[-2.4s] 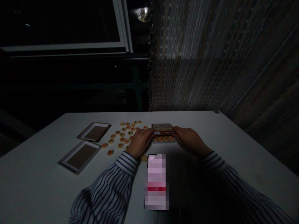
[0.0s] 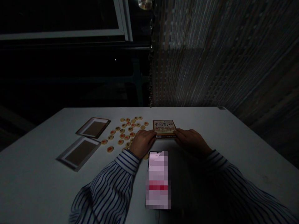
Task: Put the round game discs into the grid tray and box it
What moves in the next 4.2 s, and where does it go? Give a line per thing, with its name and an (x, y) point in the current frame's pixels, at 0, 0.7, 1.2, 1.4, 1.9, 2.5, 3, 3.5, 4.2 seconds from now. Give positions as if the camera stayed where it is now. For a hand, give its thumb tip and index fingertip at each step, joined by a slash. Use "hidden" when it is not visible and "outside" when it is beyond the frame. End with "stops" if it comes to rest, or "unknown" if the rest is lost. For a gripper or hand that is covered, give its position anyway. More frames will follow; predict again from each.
left hand: (155, 139)/(157, 134) (156, 140)/(157, 135) (157, 140)/(158, 134) (157, 140)/(158, 135) (157, 141)/(158, 137) (157, 141)/(158, 136) (157, 141)/(158, 136) (156, 141)/(158, 136) (164, 129)/(162, 123)

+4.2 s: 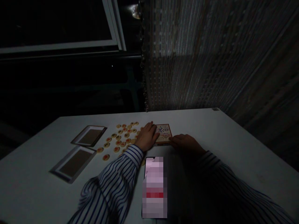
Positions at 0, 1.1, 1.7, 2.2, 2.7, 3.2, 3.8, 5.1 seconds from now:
left hand: (159, 133)/(157, 127) (158, 133)/(156, 126) (158, 133)/(157, 128) (150, 133)/(152, 133) (150, 131)/(152, 133) (153, 130)/(151, 131) (156, 129)/(156, 129) (157, 124)/(158, 125)
right hand: (172, 144)/(170, 140) (163, 133)/(162, 125) (167, 133)/(166, 128) (168, 133)/(168, 132) (169, 132)/(168, 132) (169, 132)/(168, 132) (170, 132)/(168, 132) (174, 125)/(171, 127)

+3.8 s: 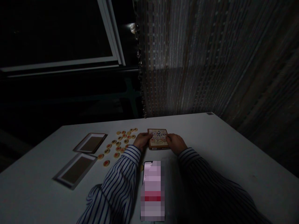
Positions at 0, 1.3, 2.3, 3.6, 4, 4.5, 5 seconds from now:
printed game box lid: (158, 138) (163, 135) (164, 136) (177, 124) (189, 125) (196, 127) (195, 127)
left hand: (154, 135)/(154, 135) (154, 129)/(156, 130) (152, 127)/(156, 129) (166, 123)/(168, 125) (179, 123)/(181, 125) (188, 125)/(187, 126) unknown
right hand: (167, 137)/(165, 137) (170, 130)/(167, 131) (168, 125)/(165, 129) (185, 122)/(181, 124) (197, 123)/(195, 125) (203, 124)/(203, 126) (202, 125)/(202, 127)

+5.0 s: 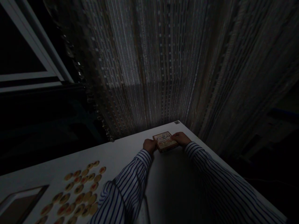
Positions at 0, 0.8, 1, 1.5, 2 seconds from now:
right hand: (171, 138)/(171, 139) (170, 137)/(170, 134) (168, 140)/(166, 133) stops

